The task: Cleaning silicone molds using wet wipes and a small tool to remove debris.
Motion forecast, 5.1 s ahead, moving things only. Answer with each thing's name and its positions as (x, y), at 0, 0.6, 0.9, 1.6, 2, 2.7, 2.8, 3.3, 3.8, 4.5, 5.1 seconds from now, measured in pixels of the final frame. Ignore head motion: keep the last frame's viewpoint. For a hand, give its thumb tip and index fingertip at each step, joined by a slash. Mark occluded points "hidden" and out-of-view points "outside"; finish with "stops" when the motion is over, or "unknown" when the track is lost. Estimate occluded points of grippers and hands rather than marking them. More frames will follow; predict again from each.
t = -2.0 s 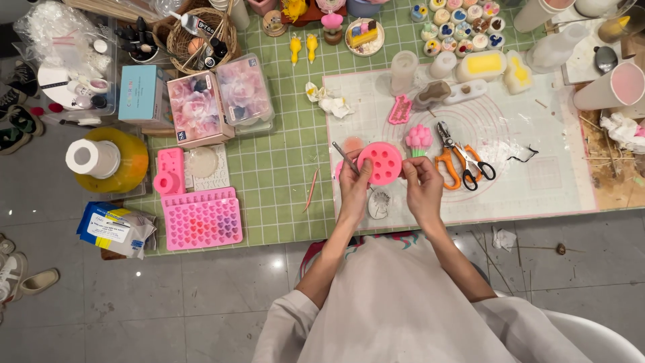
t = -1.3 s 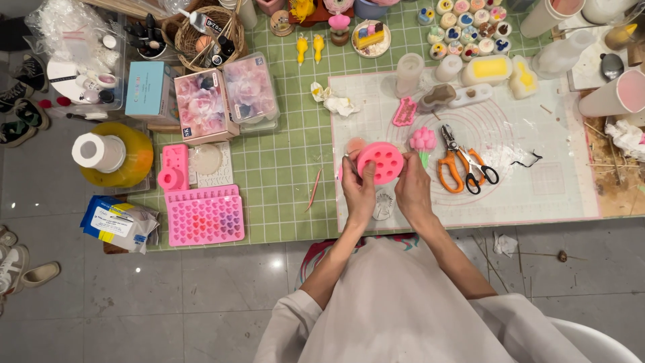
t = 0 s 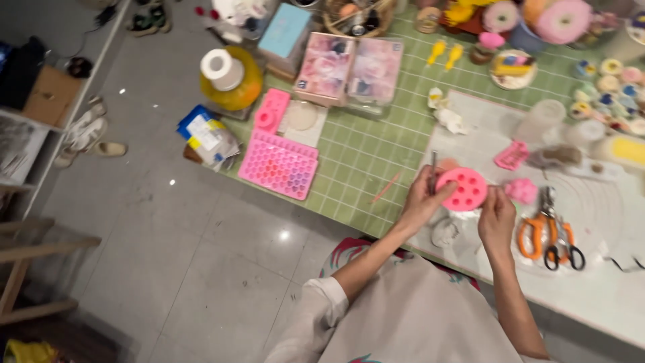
coral-pink round silicone mold: (462, 189) (464, 207) (455, 200) (297, 109) stops
bright pink round silicone mold: (429, 184) (429, 184) (429, 184) (429, 184) (436, 189) (439, 192) (438, 192) (474, 181) (473, 178) (467, 186) (477, 197)
thin metal tool: (433, 173) (468, 232) (387, 187) (278, 125) (394, 172) (379, 166) (384, 169) (423, 182) (433, 177) stops
left hand: (451, 183)/(445, 174) (450, 206)/(451, 190) (445, 201)/(442, 191) (296, 122)/(287, 127) (399, 181)/(402, 180) (388, 181)/(391, 179) (389, 183)/(392, 182) (439, 185)/(441, 184) (443, 186)/(439, 187) (439, 187)/(435, 190) (442, 193)/(441, 195)
right hand: (491, 192)/(481, 203) (518, 188)/(492, 167) (510, 181)/(485, 173) (506, 220)/(500, 215) (434, 203)/(451, 192) (422, 208)/(442, 181) (419, 211)/(444, 181) (453, 199)/(478, 179) (470, 195)/(459, 190) (468, 204)/(482, 180) (465, 199)/(468, 190)

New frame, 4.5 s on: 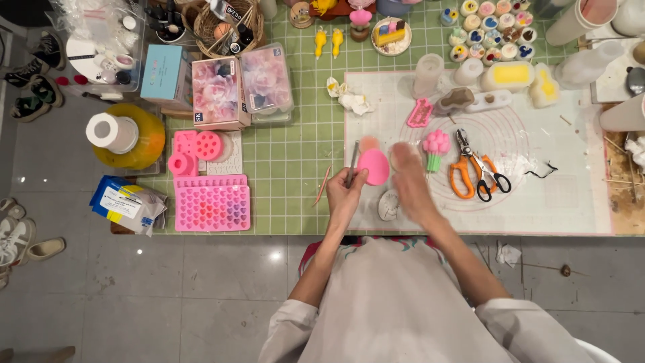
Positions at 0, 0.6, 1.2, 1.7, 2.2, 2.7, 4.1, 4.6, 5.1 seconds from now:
bright pink round silicone mold: (373, 166) (379, 174) (374, 161) (396, 159) (403, 165) (401, 167) (399, 173) (399, 179) (388, 174)
thin metal tool: (353, 161) (351, 161) (344, 152) (354, 149) (334, 145) (335, 144) (361, 149) (334, 152) (373, 160)
left hand: (363, 170)/(362, 174) (366, 176)/(367, 177) (361, 166)/(363, 167) (373, 157)/(371, 146) (347, 143)/(364, 153) (356, 144)/(366, 147) (387, 173)/(389, 158) (358, 150)/(372, 155) (371, 159)/(372, 159)
right hand: (395, 176)/(397, 150) (386, 174)/(385, 165) (422, 155)/(416, 168) (405, 160)/(396, 160) (406, 172)/(406, 166) (404, 176)/(405, 168) (403, 183)/(407, 179) (403, 187)/(406, 184) (390, 188)/(395, 184)

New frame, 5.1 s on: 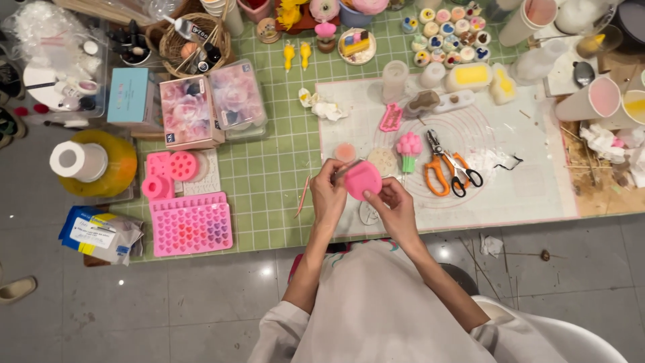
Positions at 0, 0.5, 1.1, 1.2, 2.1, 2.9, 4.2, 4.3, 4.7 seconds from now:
bright pink round silicone mold: (363, 180) (370, 172) (376, 163) (381, 163) (398, 168) (417, 156) (328, 190) (336, 202) (336, 202)
thin metal tool: (348, 168) (338, 160) (359, 167) (342, 172) (357, 154) (312, 165) (287, 189) stops
white paper roll: (76, 161) (76, 161) (76, 161) (76, 161) (76, 161) (76, 161) (46, 162) (59, 164) (65, 169)
left hand: (346, 168)/(347, 168) (346, 165)/(349, 185) (377, 175)/(368, 165) (362, 173)/(364, 171) (353, 170)/(358, 158) (310, 174)/(306, 172) (108, 176)/(70, 183) (104, 165)/(49, 174) (112, 171)/(54, 161)
right hand: (366, 194)/(371, 189) (379, 180)/(377, 167) (398, 162)/(374, 160) (410, 157)/(382, 154) (434, 153)/(398, 145) (449, 145)/(419, 140) (344, 174)/(343, 172) (353, 174)/(354, 164) (287, 190)/(289, 189)

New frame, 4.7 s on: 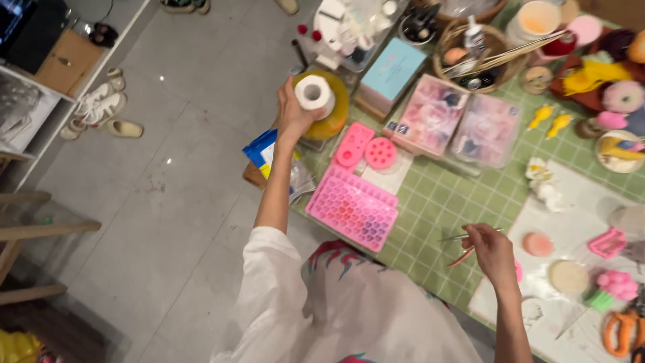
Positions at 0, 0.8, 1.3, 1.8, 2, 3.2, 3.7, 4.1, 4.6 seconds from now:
white paper roll: (313, 95) (305, 99) (303, 96) (297, 95) stops
left hand: (324, 111)/(290, 74) (286, 129)/(270, 115) (319, 107)/(294, 79) (285, 120)/(272, 103) (257, 145)/(256, 141) (277, 151)/(272, 149) (267, 158)/(257, 149) (274, 164)/(266, 152) (275, 154)/(272, 154)
right hand: (470, 230)/(466, 228) (405, 218)/(403, 210) (416, 221)/(413, 212) (414, 216)/(410, 209) (408, 214)/(404, 208) (399, 211)/(395, 206) (399, 214)/(394, 208) (394, 213)/(389, 207) (289, 154)/(283, 145)

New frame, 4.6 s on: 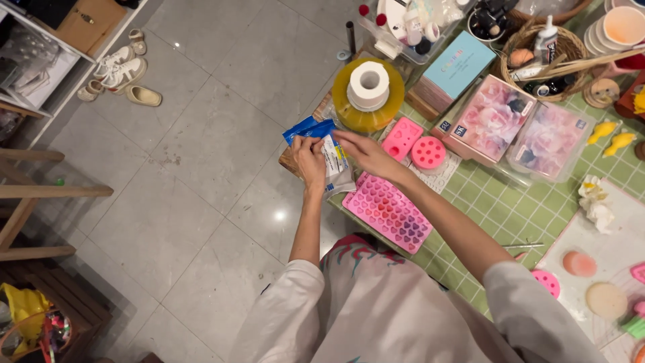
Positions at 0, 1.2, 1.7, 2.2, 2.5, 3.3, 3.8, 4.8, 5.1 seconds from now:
blue and yellow wet wipes pack: (324, 152) (405, 134) (483, 169) (542, 171) (522, 178) (505, 189) (526, 197) (530, 183) (518, 184)
left hand: (321, 141)/(318, 140) (397, 139)/(386, 159) (478, 175)/(469, 190) (464, 181)/(472, 170) (448, 178)/(458, 173) (472, 174)/(462, 148) (496, 212)/(498, 188) (498, 194)/(497, 185) (491, 185)/(487, 183)
right hand: (341, 144)/(333, 133) (408, 136)/(407, 141) (503, 158)/(489, 184) (571, 168)/(554, 162) (550, 168)/(532, 162) (500, 175)/(520, 160) (524, 181)/(546, 179) (532, 184)/(550, 184) (513, 192)/(536, 191)

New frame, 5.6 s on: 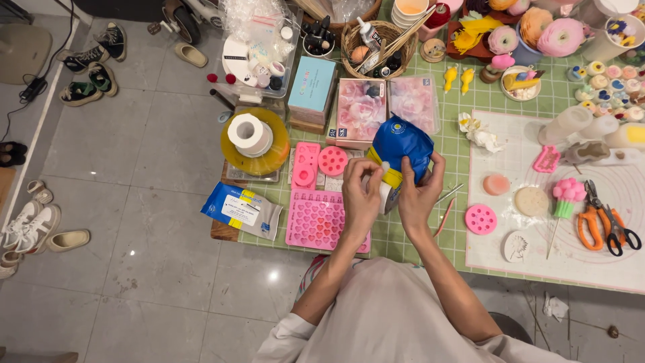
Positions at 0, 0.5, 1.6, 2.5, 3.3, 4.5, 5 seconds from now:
blue and yellow wet wipes pack: (398, 156) (393, 162) (335, 172) (231, 206) stops
white wet wipe: (384, 167) (378, 175) (342, 191) (317, 184) (427, 196) (477, 171) (418, 196)
crumpled yellow-stained tissue: (480, 135) (480, 135) (480, 135) (480, 135) (509, 130) hidden hidden
left hand: (380, 170)/(377, 169) (376, 174)/(377, 171) (340, 205)/(348, 202) (280, 175)/(283, 172) (423, 190)/(425, 180) (470, 165)/(471, 155) (409, 192)/(405, 182)
right hand: (405, 160)/(422, 152) (396, 164)/(412, 150) (337, 167)/(338, 170) (346, 180)/(326, 182) (495, 158)/(508, 137) (617, 270)/(617, 264) (466, 232)/(484, 211)

